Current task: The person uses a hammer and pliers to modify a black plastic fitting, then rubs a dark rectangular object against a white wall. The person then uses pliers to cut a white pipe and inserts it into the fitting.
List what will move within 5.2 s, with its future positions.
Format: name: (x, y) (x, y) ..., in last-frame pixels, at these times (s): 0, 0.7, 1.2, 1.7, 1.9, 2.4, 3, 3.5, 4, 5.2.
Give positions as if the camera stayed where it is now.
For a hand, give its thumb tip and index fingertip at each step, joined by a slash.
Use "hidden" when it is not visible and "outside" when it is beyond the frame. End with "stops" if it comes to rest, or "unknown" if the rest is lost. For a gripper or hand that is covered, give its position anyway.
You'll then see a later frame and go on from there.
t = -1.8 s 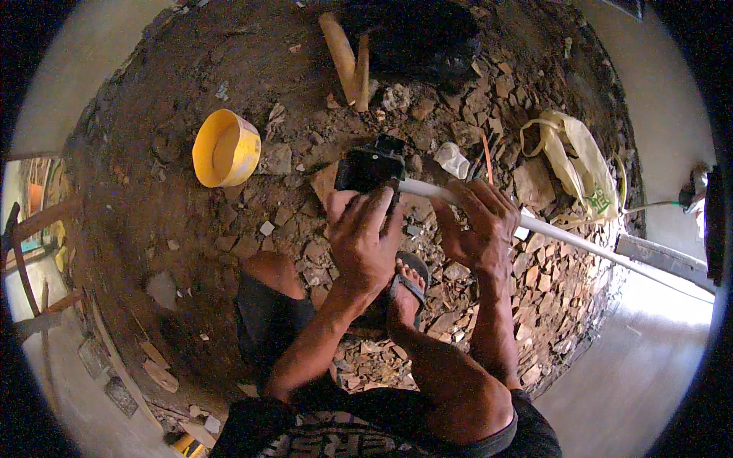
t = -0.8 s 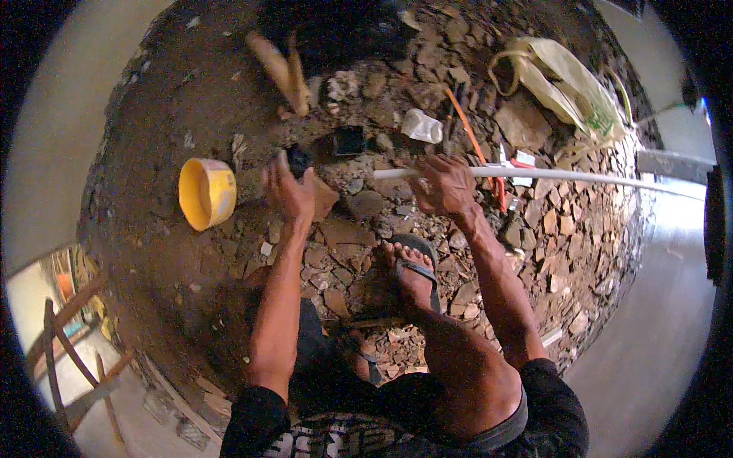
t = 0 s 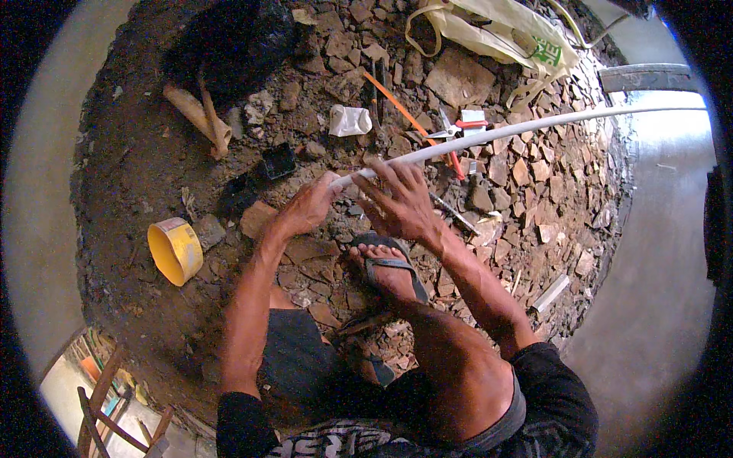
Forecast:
long white pipe: (521, 127) (526, 121) (541, 127) (540, 135) (541, 138) (530, 137) (519, 138) (522, 136) (519, 137) (497, 137)
red-handled cutting pliers: (454, 135) (462, 140) (480, 215) (404, 226) (404, 220) (394, 216) (389, 217) (389, 218) (385, 219) (372, 204)
short white pipe piece: hidden hidden hidden hidden hidden hidden hidden hidden (368, 185) (324, 205)
left hand: (339, 184)/(338, 182) (348, 175)/(346, 170) (374, 178)/(371, 173) (378, 191)/(375, 182) (379, 193)/(377, 183) (371, 193)/(373, 182) (365, 188)/(365, 190) (369, 190)/(366, 190) (365, 187)/(358, 191) (336, 211)/(320, 187)
right hand: (370, 205)/(367, 181) (463, 154)/(468, 119) (480, 218)/(474, 219) (393, 231)/(403, 228) (401, 233)/(402, 219) (390, 229)/(394, 218) (388, 231)/(391, 219) (389, 227)/(394, 217) (375, 219)/(390, 224) (332, 203)/(329, 194)

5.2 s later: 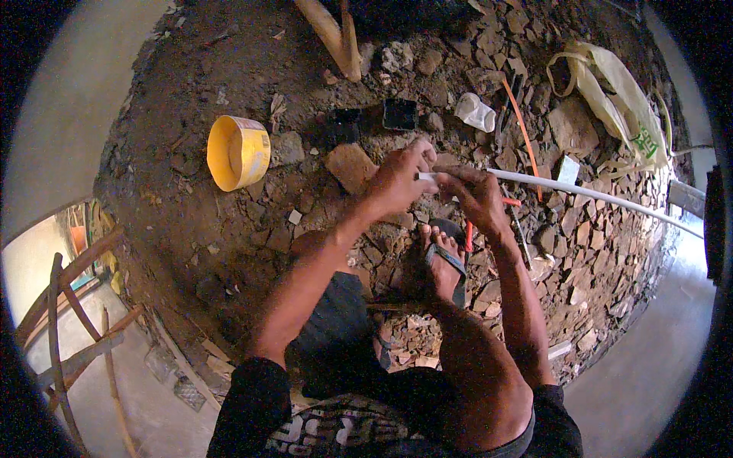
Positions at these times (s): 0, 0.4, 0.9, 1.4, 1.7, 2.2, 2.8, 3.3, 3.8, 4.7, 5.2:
black plastic junction box: (342, 125) (341, 122) (386, 158) (388, 144) (386, 147) (382, 168) (391, 161) (392, 159) (417, 163) (415, 162) (417, 157)
short white pipe piece: (428, 176) (424, 155) (449, 148) (452, 154) (423, 168) (426, 184) (446, 155) (447, 139) (459, 136) stops
left hand: (435, 188)/(429, 158) (350, 141)/(332, 118) (397, 183)/(369, 124) (400, 177)/(376, 130) (371, 160)/(379, 128) (383, 188)/(371, 124) (348, 137)/(392, 132) (359, 143)/(397, 139) (392, 151)/(392, 146) (399, 160)/(391, 130) (406, 161)/(392, 133)
right hand: (443, 178)/(437, 169) (435, 161)/(432, 159) (456, 154)/(449, 154) (458, 168)/(453, 150) (434, 179)/(435, 160) (424, 195)/(430, 177) (452, 165)/(443, 155) (454, 148)/(443, 139) (464, 144)/(454, 138) (465, 147)/(451, 142) (463, 149)/(455, 141)

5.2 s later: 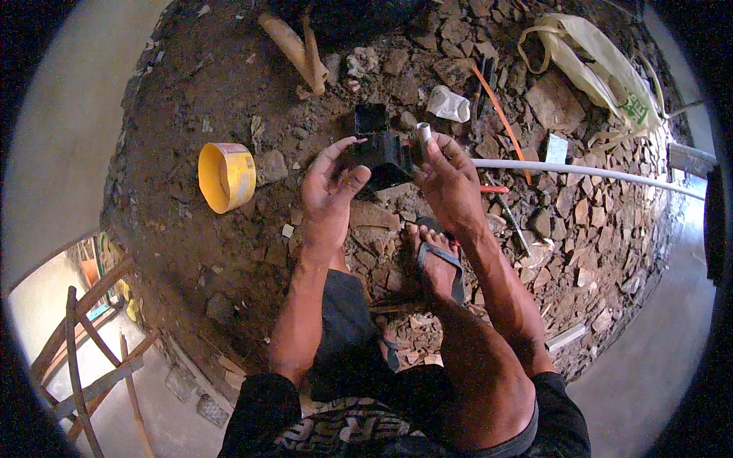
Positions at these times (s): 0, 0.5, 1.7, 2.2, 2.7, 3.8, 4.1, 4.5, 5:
black plastic junction box: (381, 160) (358, 175) (354, 186) (361, 177) (430, 128) (494, 116) (486, 121) (475, 140) (467, 146)
black plastic junction box: (370, 117) (370, 117) (370, 117) (370, 117) (369, 119) (377, 132) (379, 134) (374, 138) (357, 128)
short white pipe piece: (425, 134) (395, 169) (387, 179) (390, 177) hidden (459, 125) (443, 128) (424, 132) (415, 136)
left hand: (367, 167)/(355, 140) (332, 151)/(352, 140) (345, 155)/(345, 152) (362, 150)/(361, 147) (369, 113)/(352, 92) (386, 164)/(364, 104) (392, 164)/(363, 111) (406, 161)/(369, 112) (384, 148)/(345, 129)
right hand: (431, 145)/(422, 138) (403, 180)/(398, 165) (382, 182)/(381, 173) (385, 184)/(393, 182) (446, 137)/(443, 120) (501, 132)/(487, 118) (482, 135)/(478, 112) (457, 148)/(474, 125) (479, 148)/(468, 120)

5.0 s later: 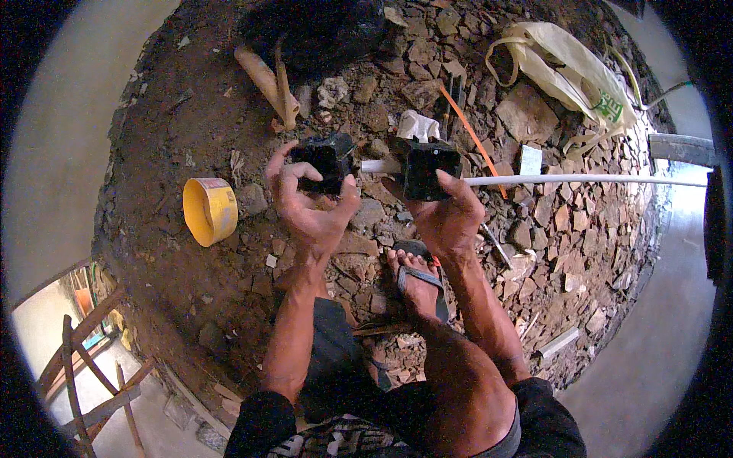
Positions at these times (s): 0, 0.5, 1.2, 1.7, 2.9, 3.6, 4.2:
black plastic junction box: (432, 172) (425, 171) (423, 188) (413, 203) (406, 218) (397, 218) (391, 223)
black plastic junction box: (323, 164) (334, 156) (331, 151) (329, 153) (338, 159) (331, 157) (332, 158)
short white pipe piece: (380, 166) (377, 161) (373, 169) (372, 175) stops
left hand: (351, 181)/(312, 166) (337, 172)/(344, 160) (362, 171)/(348, 151) (352, 178)/(345, 162) (357, 185)/(349, 167) (353, 183)/(339, 159) (353, 179)/(340, 154)
right hand: (443, 173)/(432, 145) (431, 170)/(428, 147) (405, 194)/(426, 172) (445, 207)/(401, 178) (407, 221)/(383, 191) (392, 225)/(378, 177) (382, 229)/(377, 177)

